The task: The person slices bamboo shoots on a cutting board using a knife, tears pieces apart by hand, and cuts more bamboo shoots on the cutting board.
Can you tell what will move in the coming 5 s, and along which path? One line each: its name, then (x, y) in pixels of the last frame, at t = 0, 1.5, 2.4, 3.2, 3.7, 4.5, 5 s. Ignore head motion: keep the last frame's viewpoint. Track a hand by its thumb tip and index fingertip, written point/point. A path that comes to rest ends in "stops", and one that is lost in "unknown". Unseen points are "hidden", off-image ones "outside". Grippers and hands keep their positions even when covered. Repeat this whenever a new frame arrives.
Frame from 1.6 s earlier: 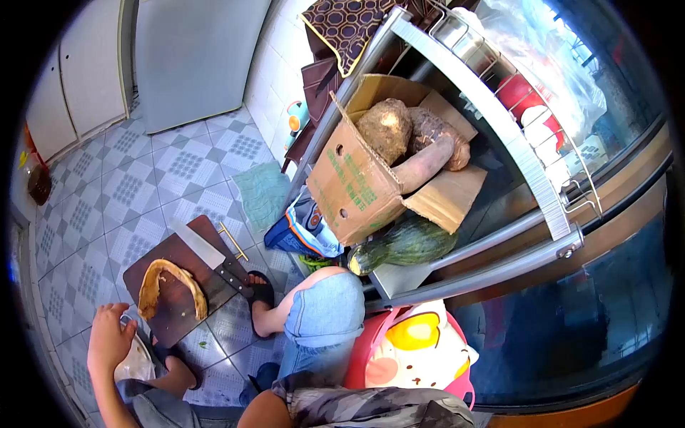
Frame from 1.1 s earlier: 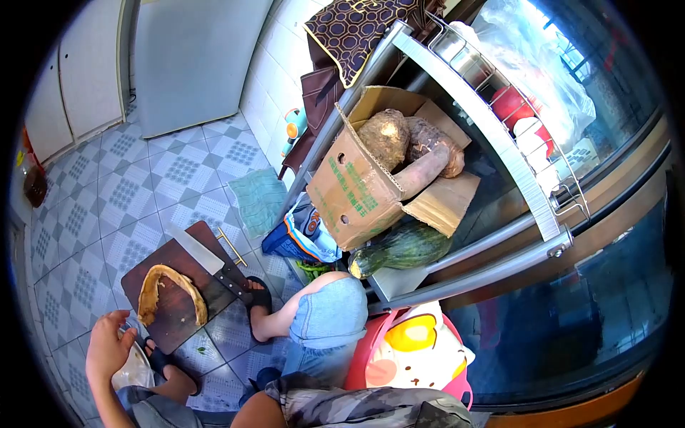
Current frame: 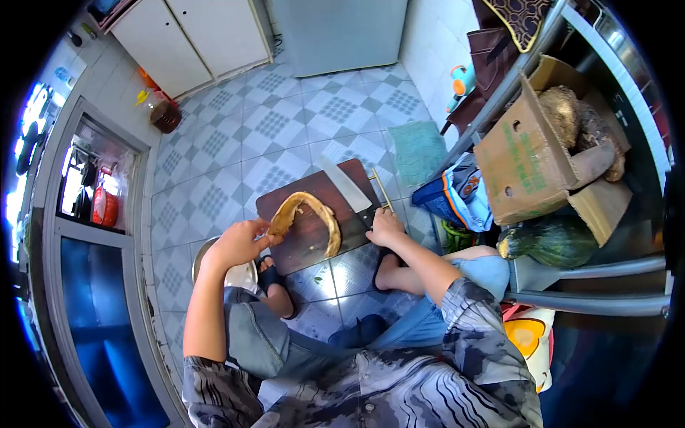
large kitchen knife with black handle: (354, 197) (361, 213) (362, 214) (362, 212) (359, 211) (352, 203) (347, 220)
long curved bamboo shoot: (312, 202) (300, 221) (309, 224) (307, 228) (306, 228) (343, 230) (337, 233)
left hand: (272, 240)/(269, 227) (309, 240)/(308, 235) (306, 207)/(307, 203) (302, 205)/(303, 202) (301, 213)/(302, 216) (333, 227)/(331, 223) (331, 223)/(328, 218)
right hand: (370, 235)/(381, 215) (369, 234)/(376, 227) (369, 240)/(381, 232) (369, 239)/(378, 229) (368, 238)/(377, 227) (367, 235)/(370, 216) (363, 261)/(367, 240)

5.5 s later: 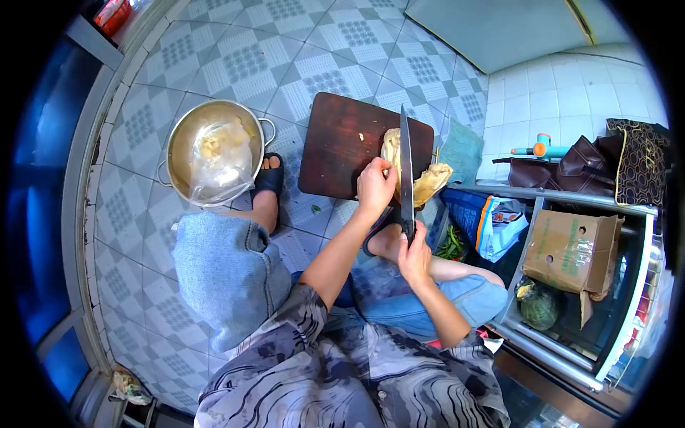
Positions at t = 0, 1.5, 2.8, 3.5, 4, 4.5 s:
large kitchen knife with black handle: (407, 184) (388, 169) (450, 166) (464, 172) (476, 189) (456, 180)
long curved bamboo shoot: (398, 190) (410, 192) (405, 181) (411, 185) (398, 178) (403, 169)
small pale bamboo shoot scrap: (386, 172) (383, 173) (238, 146) hidden hidden hidden
left hand: (391, 169)/(386, 165) (377, 175)/(376, 175) (231, 151)/(226, 150) (392, 157)/(362, 143) (366, 154)/(365, 145) (356, 139)/(348, 129)
right hand: (404, 236)/(418, 220) (401, 217)/(411, 199) (452, 211)/(456, 198) (458, 209)/(464, 198) (470, 221)/(473, 212) (453, 223)/(460, 210)

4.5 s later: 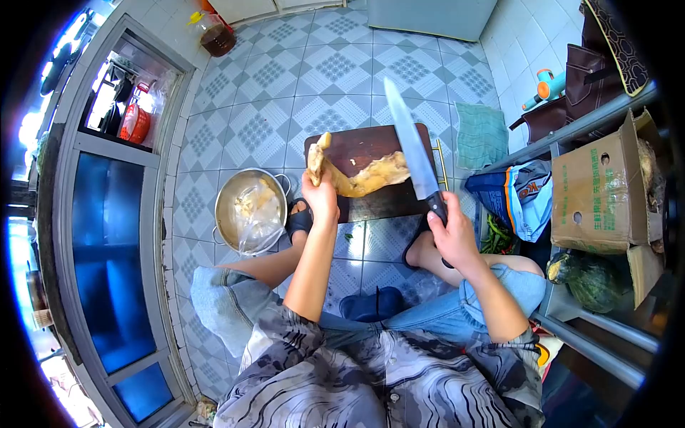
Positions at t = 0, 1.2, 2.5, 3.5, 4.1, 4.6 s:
large kitchen knife with black handle: (420, 169) (410, 187) (404, 201) (383, 168) (411, 179) (414, 178)
long curved bamboo shoot: (353, 182) (359, 166) (380, 176) (382, 203) (361, 204) (372, 199)
left hand: (326, 169)/(319, 164) (349, 184)/(342, 168) (382, 184)/(374, 175) (384, 191)/(378, 180) (333, 171)/(329, 167) (387, 209)/(371, 194)
right hand: (432, 214)/(441, 198) (424, 226)/(432, 210) (417, 228)/(420, 207) (418, 224)/(423, 204) (424, 220)/(431, 202) (426, 220)/(435, 203)

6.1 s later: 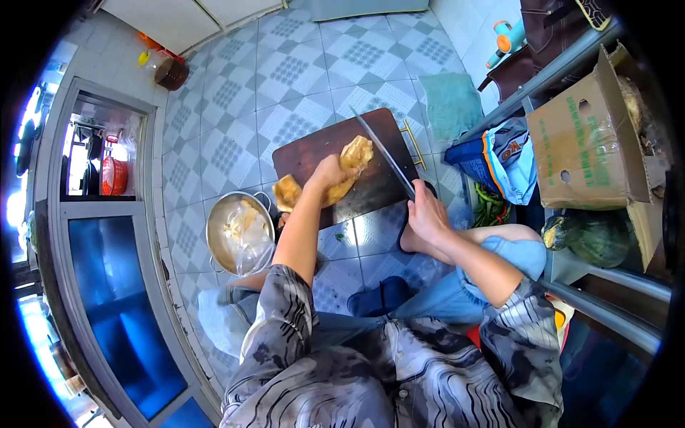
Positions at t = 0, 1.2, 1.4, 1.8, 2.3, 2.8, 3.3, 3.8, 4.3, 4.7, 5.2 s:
large kitchen knife with black handle: (391, 162) (356, 159) (354, 159) (338, 148) (341, 146) (348, 147) (367, 155) (373, 158) (373, 156) (341, 141) (336, 138)
long curved bamboo shoot: (336, 188) (317, 198) (316, 199) (317, 197) stops
left hand: (358, 173)/(345, 167) (349, 184)/(341, 162) (356, 182)/(345, 162) (357, 177)/(347, 161) (358, 177)/(348, 156) stops
right hand: (412, 202)/(417, 185) (377, 180)/(388, 172) (376, 179)/(386, 170) (361, 167)/(370, 161) (366, 165)/(374, 160) (372, 167)/(382, 161) (391, 177)/(400, 170) (398, 178)/(407, 173) (397, 177)/(406, 171) (371, 160)/(379, 155) (366, 158)/(375, 153)

